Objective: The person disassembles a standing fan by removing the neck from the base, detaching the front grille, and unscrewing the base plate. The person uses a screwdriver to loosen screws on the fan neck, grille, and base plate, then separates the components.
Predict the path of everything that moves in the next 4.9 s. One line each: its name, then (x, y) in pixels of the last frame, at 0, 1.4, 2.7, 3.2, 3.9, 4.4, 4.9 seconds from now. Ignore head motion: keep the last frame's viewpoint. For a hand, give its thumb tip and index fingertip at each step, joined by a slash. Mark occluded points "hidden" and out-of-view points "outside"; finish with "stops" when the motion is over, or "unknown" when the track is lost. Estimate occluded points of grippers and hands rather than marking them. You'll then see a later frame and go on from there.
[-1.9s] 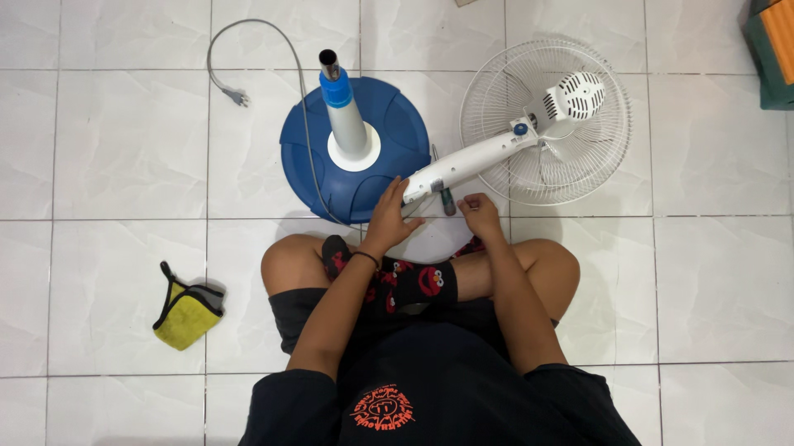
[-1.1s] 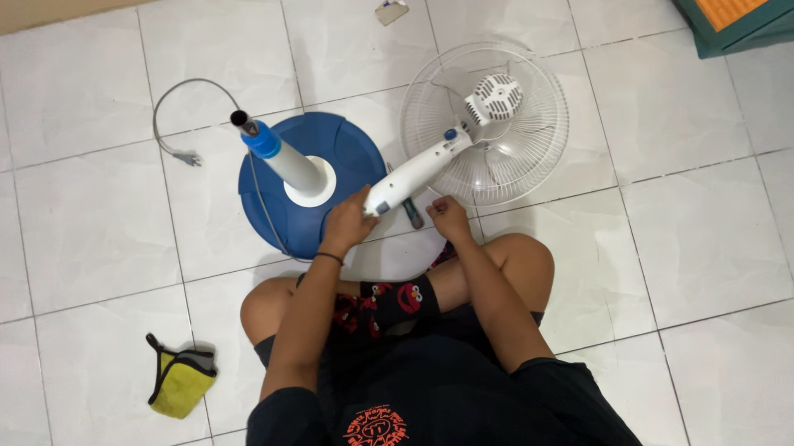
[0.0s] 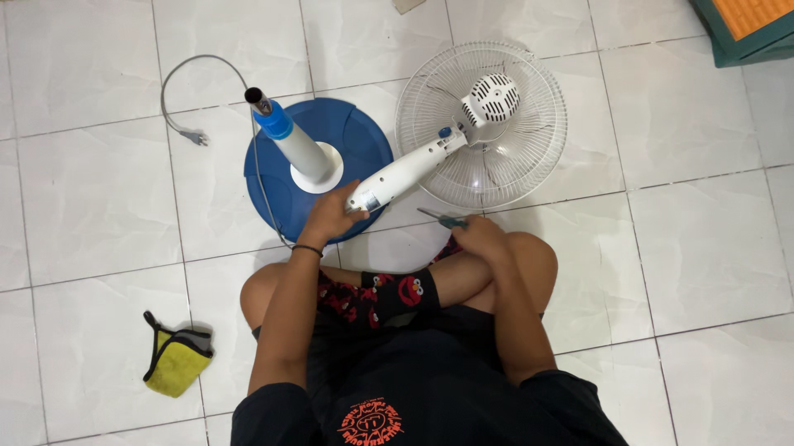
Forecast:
white fan head with wire grille and neck: (480, 126) (478, 126) (473, 143) (486, 106) (385, 145) (388, 197) (371, 195)
green-handled screwdriver: (449, 222) (527, 197) (556, 199) (571, 194) (531, 169) (501, 171) (477, 171)
left hand: (367, 218)/(356, 181) (445, 180)/(434, 155) (483, 158)/(461, 98) (473, 188)/(467, 127) (378, 238)/(346, 230) (366, 266)/(371, 244) (358, 254)/(359, 230)
right hand: (457, 230)/(466, 228) (531, 210)/(534, 204) (543, 194)/(540, 196) (558, 188)/(548, 185) (510, 167)/(498, 153) (479, 170)/(464, 164) (459, 166)/(444, 167)

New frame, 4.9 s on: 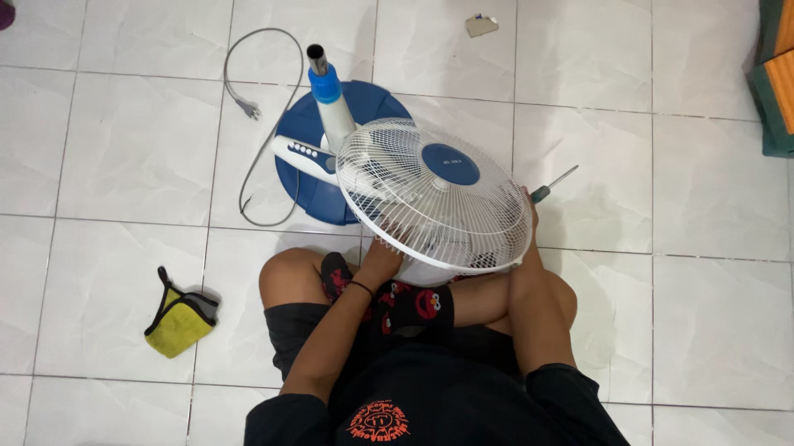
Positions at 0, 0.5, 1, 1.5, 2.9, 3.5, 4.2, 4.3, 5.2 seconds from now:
white fan head with wire grille and neck: (432, 196) (420, 169) (373, 165) (351, 167) (330, 174) stops
green-handled screwdriver: (540, 195) (529, 194) (501, 194) (485, 187) (416, 255) (421, 250) stops
round blue fan base with white pole: (339, 146) (352, 108) (353, 82) (353, 104) stops
left hand: (406, 250)/(413, 227) (394, 253)/(394, 205) (388, 242)/(375, 219) (360, 237)/(346, 224) (328, 235)/(326, 226) (340, 231)/(328, 229) stops
right hand: (526, 186)/(511, 184) (512, 187)/(502, 182) (479, 182)/(471, 178) (466, 188)/(467, 181) (428, 263)/(421, 248) (429, 248)/(427, 245) (451, 212)/(446, 236) (445, 223)/(447, 243) (433, 246)/(435, 241)

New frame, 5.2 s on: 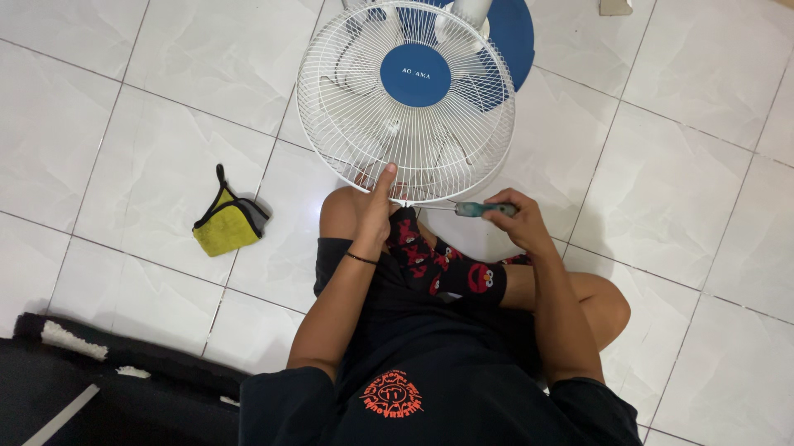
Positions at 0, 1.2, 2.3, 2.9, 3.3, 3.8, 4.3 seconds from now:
right hand: (486, 211)/(489, 207) (490, 213)/(499, 195) (496, 206)/(501, 192) (503, 202)/(501, 193) (493, 213)/(507, 195) (495, 208)/(504, 193) (493, 206)/(503, 189)

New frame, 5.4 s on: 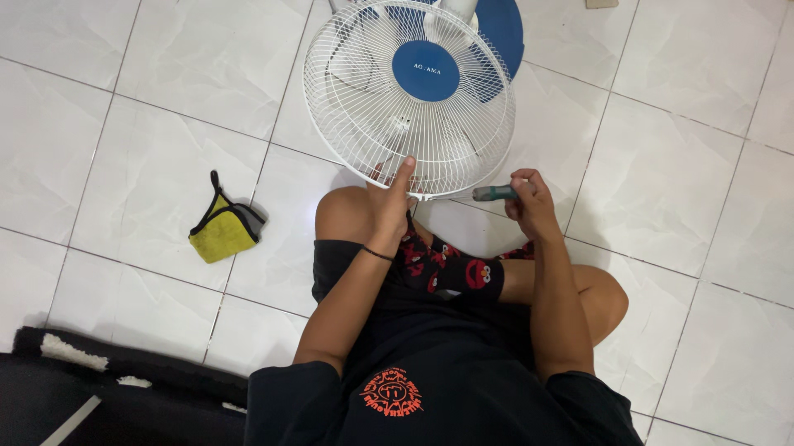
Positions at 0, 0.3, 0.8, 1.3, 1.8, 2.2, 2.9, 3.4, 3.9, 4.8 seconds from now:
left hand: (411, 160)/(395, 156) (395, 156)/(392, 157) (381, 157)/(391, 156) stops
right hand: (516, 180)/(514, 178) (520, 182)/(509, 182) (509, 189)/(514, 183) (514, 183)/(508, 183) (519, 185)/(514, 177) (504, 198)/(513, 179) (504, 202)/(513, 179) (508, 189)/(507, 183) (518, 184)/(508, 181) (522, 180)/(506, 185)

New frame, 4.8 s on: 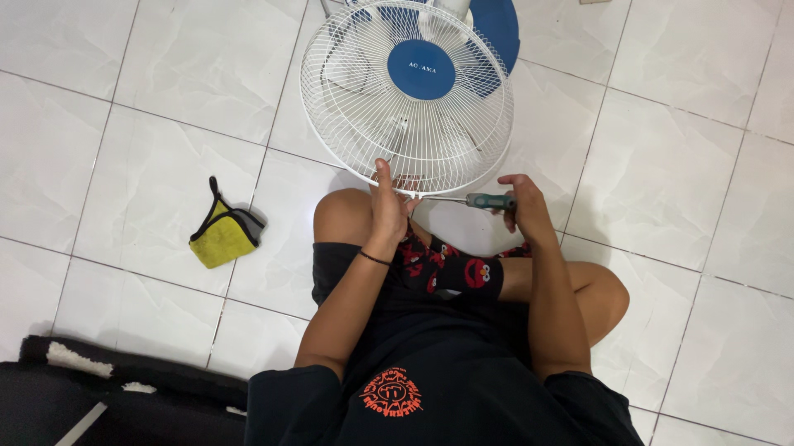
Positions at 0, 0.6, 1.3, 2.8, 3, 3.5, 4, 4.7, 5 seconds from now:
white fan head with wire grille and neck: (407, 97) (406, 97) (408, 98) (417, 96) (415, 97) (427, 97) (428, 96) (421, 97) (420, 102)
green-handled screwdriver: (479, 201) (480, 195) (517, 197) (510, 167) (510, 167) (510, 167) (507, 193) (510, 225) (490, 223)
left hand: (378, 162)/(386, 161) (377, 162)/(389, 160) (378, 162)/(391, 159) (387, 161)/(360, 153) (383, 165)/(348, 151) (431, 194)/(439, 187) (427, 193)/(442, 181) (424, 193)/(431, 186) (420, 197)/(427, 190)
right hand: (518, 177)/(502, 182) (515, 181)/(503, 183) (551, 190)/(546, 194) (501, 166)/(497, 169) (496, 169)/(494, 172) (506, 187)/(498, 183) (496, 198)/(514, 192) (505, 237)/(510, 218) (486, 237)/(491, 216)

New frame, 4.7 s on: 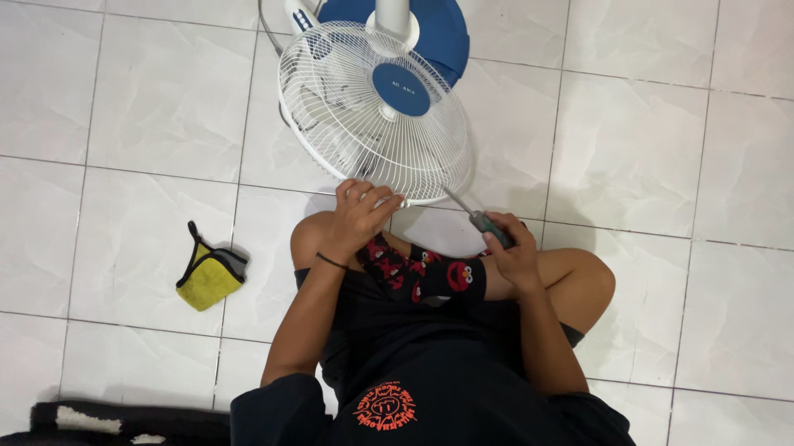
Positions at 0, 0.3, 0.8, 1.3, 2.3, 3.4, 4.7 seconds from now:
green-handled screwdriver: (483, 224) (458, 227) (455, 228) (454, 229) (453, 229) (459, 204) (461, 201)
right hand: (486, 235)/(488, 215) (465, 238)/(466, 218) (460, 238)/(460, 220) (459, 239)/(456, 221) (461, 231)/(452, 222) (476, 187)/(471, 195) (490, 177)/(471, 188)

